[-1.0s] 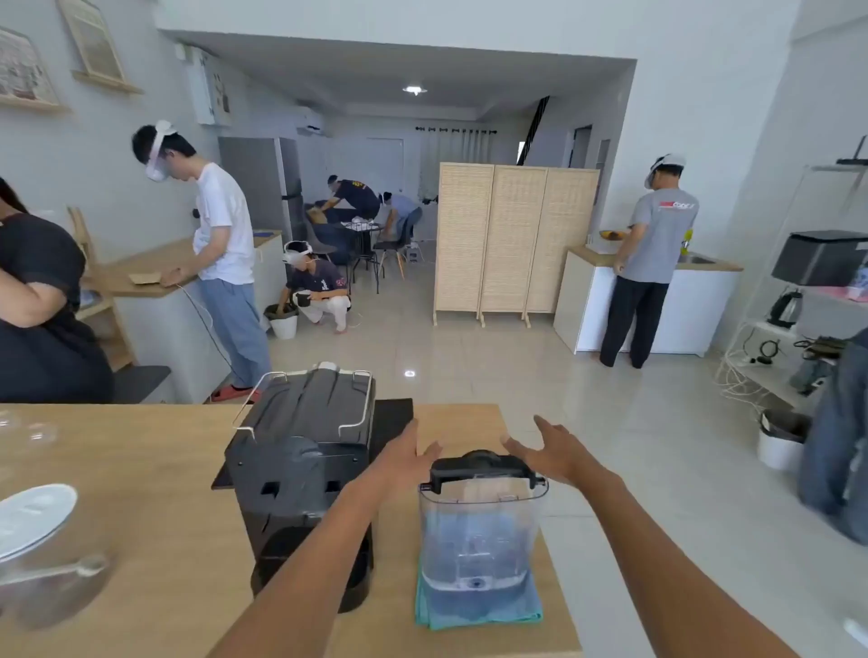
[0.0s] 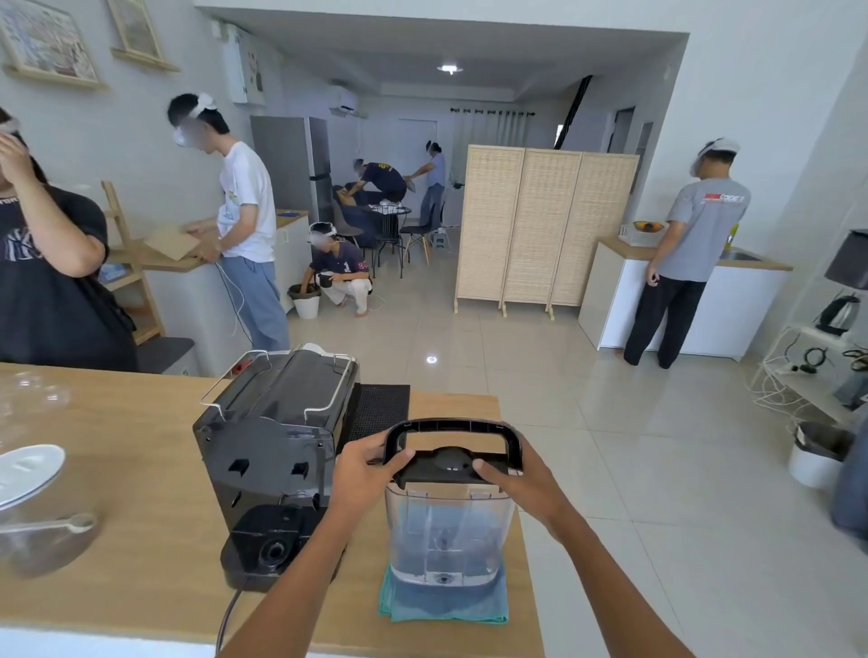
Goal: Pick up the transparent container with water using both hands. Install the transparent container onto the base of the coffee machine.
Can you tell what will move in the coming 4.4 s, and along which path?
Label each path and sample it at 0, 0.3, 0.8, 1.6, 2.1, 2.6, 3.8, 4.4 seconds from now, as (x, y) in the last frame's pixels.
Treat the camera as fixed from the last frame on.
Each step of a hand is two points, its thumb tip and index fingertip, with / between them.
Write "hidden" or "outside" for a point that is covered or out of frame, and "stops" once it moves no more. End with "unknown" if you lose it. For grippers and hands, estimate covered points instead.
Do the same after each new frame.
transparent water tank with black lid: (449, 516) (451, 514) (449, 515) (449, 519) (449, 517) (414, 506) (226, 484) (229, 485)
left hand: (412, 456)/(412, 435) (409, 433)/(413, 440) (396, 432)/(401, 427) (404, 472)/(394, 434) (437, 508)/(397, 433) (385, 510)/(340, 426) (215, 479)/(177, 410) (215, 479)/(185, 412)
right hand: (472, 461)/(489, 425) (493, 431)/(500, 416) (498, 434)/(502, 419) (490, 493)/(515, 444) (478, 521)/(505, 447) (447, 517)/(478, 429) (262, 479)/(326, 411) (262, 485)/(328, 423)

